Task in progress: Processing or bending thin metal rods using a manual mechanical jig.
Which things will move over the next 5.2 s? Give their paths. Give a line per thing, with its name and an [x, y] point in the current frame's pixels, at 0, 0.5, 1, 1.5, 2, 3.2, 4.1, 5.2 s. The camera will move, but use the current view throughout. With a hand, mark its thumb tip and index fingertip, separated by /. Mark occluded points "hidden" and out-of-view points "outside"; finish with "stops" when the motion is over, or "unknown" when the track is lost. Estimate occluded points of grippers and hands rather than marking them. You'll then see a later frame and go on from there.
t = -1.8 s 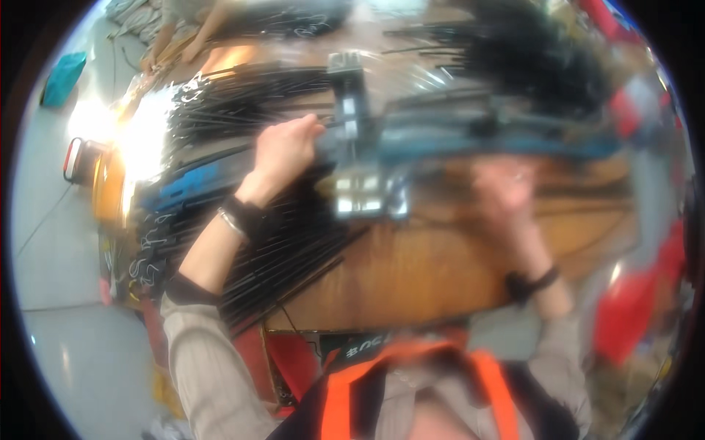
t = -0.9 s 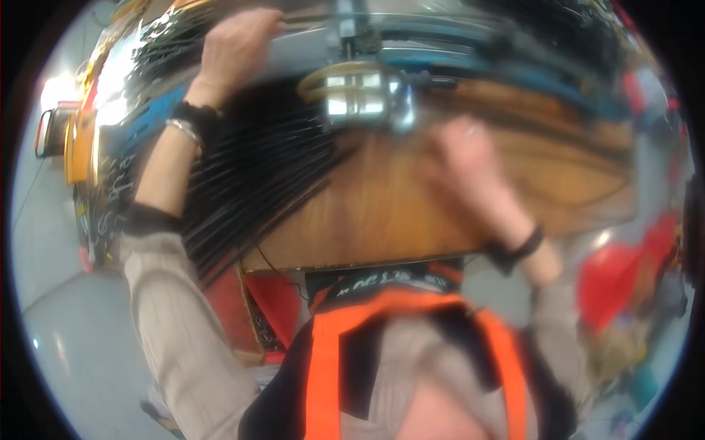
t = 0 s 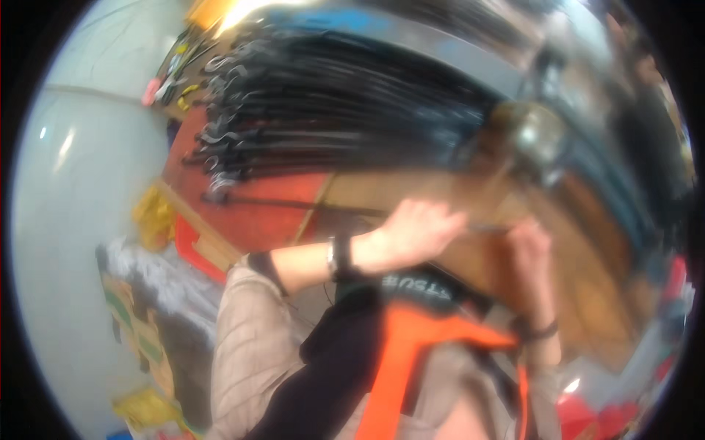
black metal shaft: [369, 212] [612, 186] [639, 200] [618, 131] [542, 87] outside outside [461, 48]
long thin coil spring: [573, 247] [618, 272] [636, 256] [636, 228] [588, 209] [623, 163] outside [589, 145]
left hand: [454, 232]/[447, 226] [567, 165]/[596, 168] [605, 173]/[627, 193] [577, 109]/[607, 124] [506, 83]/[542, 89] outside [357, 4]/outside [508, 74]/[489, 65]
right hand: [509, 234]/[506, 229] [601, 250]/[620, 242] [623, 246]/[640, 243] [626, 241]/[630, 227] [592, 211]/[589, 200] [619, 210]/[626, 201] [538, 63]/[540, 63] [637, 216]/[639, 212]

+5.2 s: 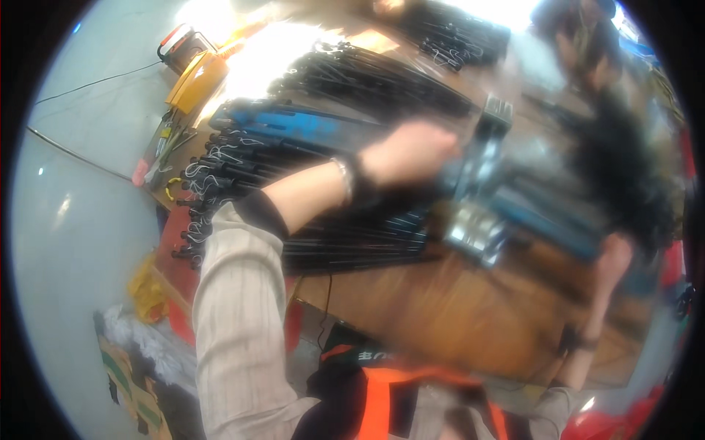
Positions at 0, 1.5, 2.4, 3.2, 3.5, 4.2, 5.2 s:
black metal shaft: [402, 148] [391, 103] hidden hidden hidden hidden hidden
black metal shaft: hidden hidden [357, 218] [343, 223] [355, 229] [541, 216] [448, 174]
long thin coil spring: hidden hidden hidden [532, 289] [530, 302] [607, 270] [580, 241]
left hand: [454, 155]/[436, 150] [398, 117]/[399, 109] [384, 231]/[404, 223] [422, 252]/[430, 239] [416, 270]/[422, 263] [544, 228]/[564, 232] [457, 183]/[491, 176]
right hand: [609, 242]/[611, 238] [497, 265]/[509, 250] [464, 305]/[463, 297] [473, 277]/[475, 259] [469, 301]/[461, 270] [592, 269]/[613, 261] [576, 259]/[580, 243]

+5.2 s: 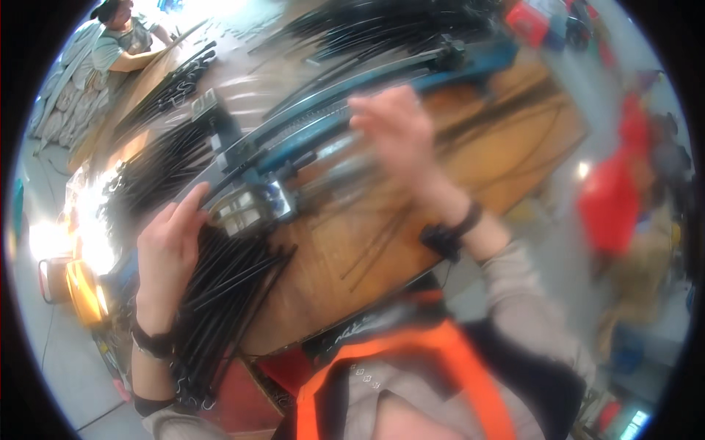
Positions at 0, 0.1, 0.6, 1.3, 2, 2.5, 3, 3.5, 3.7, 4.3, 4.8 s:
black metal shaft: [178, 220] [176, 229] [190, 249] [102, 269] [115, 297] [113, 291] [183, 205] [184, 198] [199, 181] [202, 172] [157, 192]
long thin coil spring: [342, 110] [326, 147] [327, 179] [247, 95] [135, 99] [189, 133] [301, 108] [301, 101] hidden hidden hidden
left hand: [196, 212]/[203, 181] [191, 225]/[197, 195] [209, 246]/[215, 226] [111, 257]/[105, 237] [118, 291]/[108, 274] [119, 279]/[112, 261] [205, 176]/[203, 178] [211, 169]/[208, 169] [211, 169]/[212, 172] [205, 170]/[204, 177] [173, 181]/[172, 178]
right hand: [355, 126]/[348, 109] [332, 147]/[327, 136] [328, 186]/[324, 175] [365, 120]/[358, 109] [189, 148]/[190, 148] [304, 97]/[299, 100] [406, 63]/[407, 62] [408, 62]/[403, 58] [385, 101]/[370, 88] [324, 167]/[310, 151] [373, 267]/[355, 263]

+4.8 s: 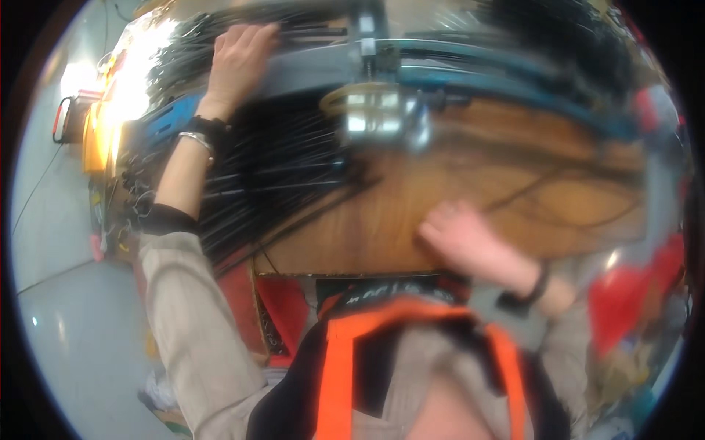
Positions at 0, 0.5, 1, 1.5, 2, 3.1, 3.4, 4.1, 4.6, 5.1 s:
black metal shaft: hidden [250, 188] [297, 209] [383, 53] [452, 50] [160, 59] [154, 83] [149, 123] [274, 69] [288, 59]
long thin coil spring: [545, 178] [522, 176] [506, 198] [558, 121] [585, 116] outside outside outside [466, 48] hidden
left hand: [280, 39]/[280, 35] [317, 187]/[303, 186] [350, 211]/[340, 209] [397, 77]/[431, 62] [455, 68]/[492, 58] [159, 62]/[159, 53] unknown
right hand: [443, 236]/[431, 223] [418, 185]/[419, 182] [414, 213]/[405, 192] [528, 125]/[546, 105] [554, 117]/[572, 102] [405, 30]/[403, 23] [345, 16]/[346, 10] [443, 38]/[434, 39] [571, 83]/[572, 81] [549, 89]/[545, 68]

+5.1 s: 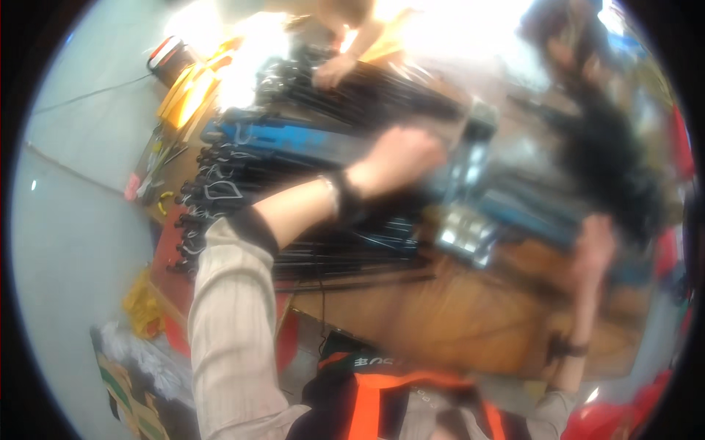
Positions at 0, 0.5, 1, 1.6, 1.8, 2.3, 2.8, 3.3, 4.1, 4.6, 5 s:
black metal shaft: [402, 148] [427, 149] [425, 141] hidden hidden hidden hidden hidden hidden hidden hidden
black metal shaft: hidden hidden hidden [328, 224] [336, 237] [376, 267] [512, 199] [472, 207] [325, 123] [272, 145] [279, 134]
long thin coil spring: hidden hidden hidden hidden [532, 307] [524, 332] [593, 276] [554, 230] [503, 172] [455, 79] [458, 121]
left hand: [438, 157]/[432, 155] [434, 154]/[427, 154] [431, 148]/[426, 147] [382, 256]/[385, 244] [399, 270]/[410, 256] [412, 285]/[427, 276] [512, 212]/[533, 210] [479, 216]/[513, 217] [357, 133]/[374, 114] [283, 149]/[295, 123] [293, 140]/[303, 119]
right hand: [584, 240]/[587, 222] [521, 257]/[530, 238] [498, 282]/[504, 269] [454, 290]/[448, 277] [457, 288]/[452, 277] [453, 309]/[460, 281] [579, 265]/[589, 250] [541, 249]/[558, 228] [544, 241]/[548, 227] [457, 149]/[455, 140] [502, 166]/[499, 169]

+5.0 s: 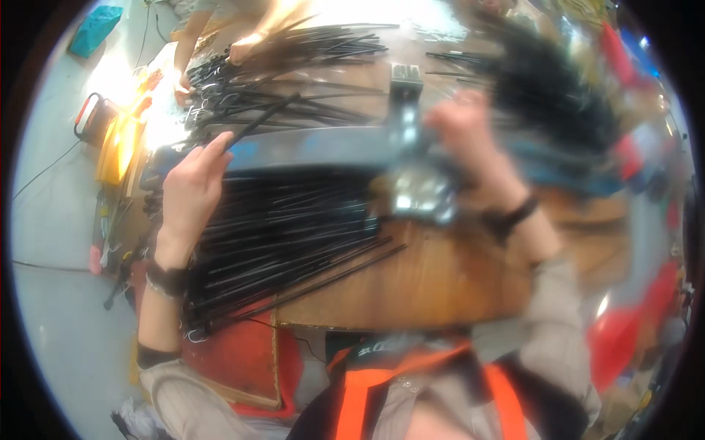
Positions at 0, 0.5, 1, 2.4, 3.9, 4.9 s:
black metal shaft: [209, 156] [317, 144] [331, 138] [302, 107] hidden hidden
long thin coil spring: [380, 88] [475, 137] hidden hidden hidden hidden
black metal shaft: hidden hidden hidden hidden [283, 256] [446, 151]
long thin coil spring: hidden hidden hidden hidden [510, 266] [546, 189]
left hand: [224, 158]/[228, 134] [366, 131]/[360, 127] [370, 135]/[361, 134] [319, 114]/[319, 107] [383, 269]/[381, 259] [428, 158]/[469, 149]
right hand: [437, 119]/[435, 123] [554, 156]/[556, 155] [535, 162]/[537, 149] [456, 252]/[447, 235] [439, 263]/[438, 247] [533, 199]/[547, 180]

